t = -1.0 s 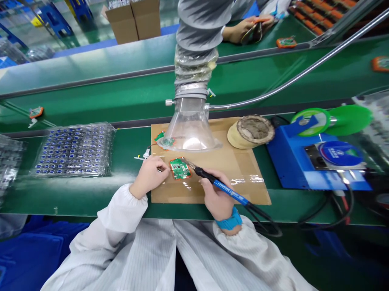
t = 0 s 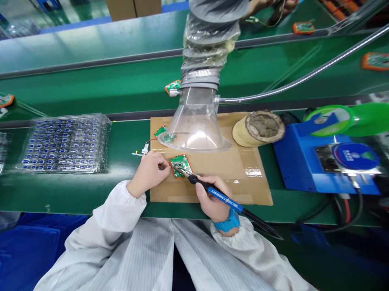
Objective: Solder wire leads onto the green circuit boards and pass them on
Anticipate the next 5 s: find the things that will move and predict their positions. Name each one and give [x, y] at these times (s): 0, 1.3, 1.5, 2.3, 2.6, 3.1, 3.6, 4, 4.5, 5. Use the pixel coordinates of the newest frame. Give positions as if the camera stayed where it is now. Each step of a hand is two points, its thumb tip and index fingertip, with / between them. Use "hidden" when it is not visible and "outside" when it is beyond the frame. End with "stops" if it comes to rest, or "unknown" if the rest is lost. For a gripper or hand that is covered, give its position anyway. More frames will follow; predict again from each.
blue and black soldering iron: [213, 191] [217, 192] [213, 193] [284, 177] [242, 196] [211, 196] [206, 198] [206, 198] [207, 197] [225, 188]
right hand: [196, 183]/[197, 182] [199, 184]/[200, 183] [196, 185]/[197, 183] [267, 165]/[279, 157] [229, 187]/[230, 182] [197, 188]/[198, 184] [193, 189]/[193, 185] [193, 189]/[192, 186] [194, 189]/[192, 185] [210, 180]/[211, 176]

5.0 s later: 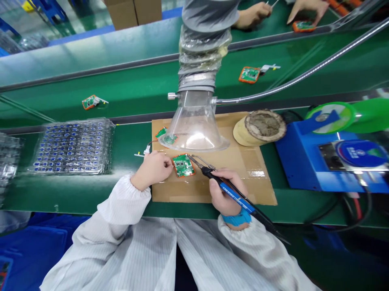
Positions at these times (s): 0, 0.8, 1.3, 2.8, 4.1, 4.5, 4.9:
blue and black soldering iron: [225, 187] [226, 183] [222, 181] [197, 182] [190, 187] [193, 189] [200, 186]
green circuit board in orange case: [183, 165] [111, 116] [28, 95] stops
green circuit board in orange case: [89, 103] [89, 103] [64, 105] [179, 174] stops
small blue component: hidden hidden hidden hidden [67, 163] [171, 227] [171, 227]
left hand: [170, 166]/[168, 172] [104, 105]/[105, 109] [86, 115]/[81, 112] [84, 164]/[89, 160] [73, 157]/[71, 158] [154, 157]/[154, 163] [171, 207]/[168, 206]
right hand: [211, 179]/[212, 176] [211, 177]/[215, 175] [209, 175]/[212, 172] [184, 185]/[188, 167] [180, 185]/[178, 174] [181, 186]/[182, 175] [188, 180]/[190, 170]

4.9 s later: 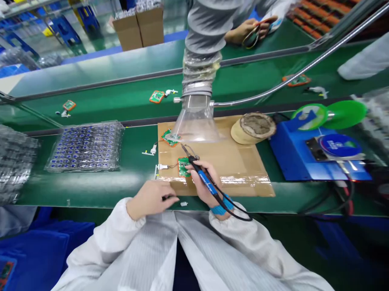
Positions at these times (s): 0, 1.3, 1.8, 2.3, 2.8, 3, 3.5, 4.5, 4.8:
blue and black soldering iron: [203, 177] [220, 174] [222, 175] [266, 181] [242, 184] [242, 183] [241, 183] [210, 174] [212, 173]
green circuit board in orange case: [185, 167] [186, 167] [186, 167] [186, 167] [186, 167] [186, 167] [169, 167] [193, 156] [193, 156]
green circuit board in orange case: [157, 97] [139, 95] [154, 113] [168, 124] [159, 128] [166, 128] [170, 126] stops
left hand: [177, 198]/[174, 198] [142, 104]/[143, 100] [143, 121]/[141, 122] [158, 129]/[162, 131] [148, 132]/[152, 134] [157, 132]/[161, 135] [161, 171]/[161, 164] [187, 167]/[184, 174] [190, 171]/[187, 178]
right hand: [192, 172]/[193, 164] [209, 169]/[209, 162] [209, 169]/[210, 162] [250, 177]/[253, 166] [228, 179]/[232, 168] [227, 180]/[232, 168] [226, 181]/[231, 168] [193, 171]/[197, 159] [191, 167]/[196, 159]

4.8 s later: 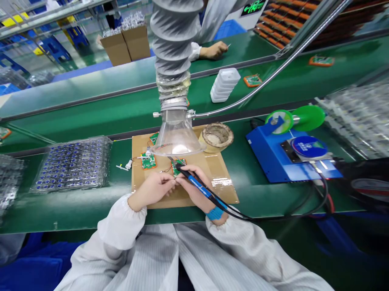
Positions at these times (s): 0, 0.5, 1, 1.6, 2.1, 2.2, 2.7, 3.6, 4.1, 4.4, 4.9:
blue and black soldering iron: [197, 184] [195, 182] [197, 185] [210, 187] [211, 188] [210, 188] [210, 189] [216, 189] [218, 188] stops
green circuit board in orange case: [179, 167] [176, 167] [178, 167] [180, 167] [180, 167] [180, 167] [180, 166] [179, 165] [180, 165] [182, 165] [130, 142]
left hand: [176, 183]/[174, 190] [174, 177]/[174, 181] [169, 168]/[170, 173] [169, 169]/[170, 175] [170, 169]/[169, 175] [170, 169]/[169, 175] [170, 169]/[169, 175] [169, 169]/[170, 175] [169, 169]/[169, 175] [168, 171]/[169, 174] [127, 141]/[123, 143]
right hand: [176, 179]/[181, 170] [178, 175]/[183, 168] [185, 178]/[186, 168] [196, 182]/[196, 178] [196, 182]/[196, 180] [194, 183]/[195, 180] [194, 183]/[194, 180] [199, 183]/[200, 180] [202, 181]/[202, 178] stops

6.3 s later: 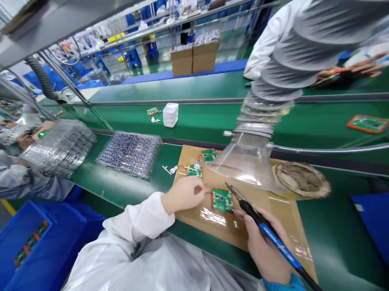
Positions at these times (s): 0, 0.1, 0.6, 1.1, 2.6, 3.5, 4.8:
blue and black soldering iron: [269, 232] [254, 227] [241, 222] [241, 222] [280, 247] [264, 242] [336, 243]
left hand: [204, 191]/[201, 193] [182, 175]/[182, 179] [125, 154]/[126, 154] [138, 151]/[137, 153] [209, 192]/[208, 198] [210, 193]/[208, 198] [209, 202]/[208, 205]
right hand: [245, 214]/[250, 207] [234, 214]/[239, 203] [224, 213]/[230, 200] [224, 211]/[230, 198] [253, 226]/[254, 219] [243, 224]/[244, 221] [311, 219]/[325, 213]

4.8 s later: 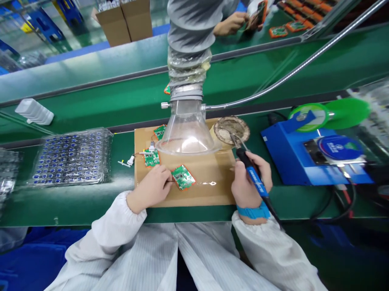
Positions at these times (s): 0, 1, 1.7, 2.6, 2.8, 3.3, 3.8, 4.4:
blue and black soldering iron: [253, 175] [253, 183] [249, 187] [193, 192] [193, 190] [194, 190] [205, 195] [206, 197]
green circuit board in orange case: [183, 177] [93, 108] stops
green circuit board in orange case: [168, 90] [153, 88] [155, 177] [173, 172] [174, 171] stops
small blue component: hidden hidden hidden hidden hidden hidden [153, 184] [180, 192]
left hand: [169, 181]/[169, 184] [158, 106]/[161, 100] [152, 173]/[135, 180] [80, 166]/[83, 161] [70, 161]/[72, 158] [67, 160]/[71, 161] [150, 177]/[149, 181] [180, 192]/[181, 194]
right hand: [238, 164]/[245, 155] [235, 171]/[241, 167] [229, 176]/[234, 171] [180, 189]/[182, 173] [179, 188]/[182, 173] [179, 188]/[182, 173] [187, 190]/[190, 177] [183, 190]/[190, 180]

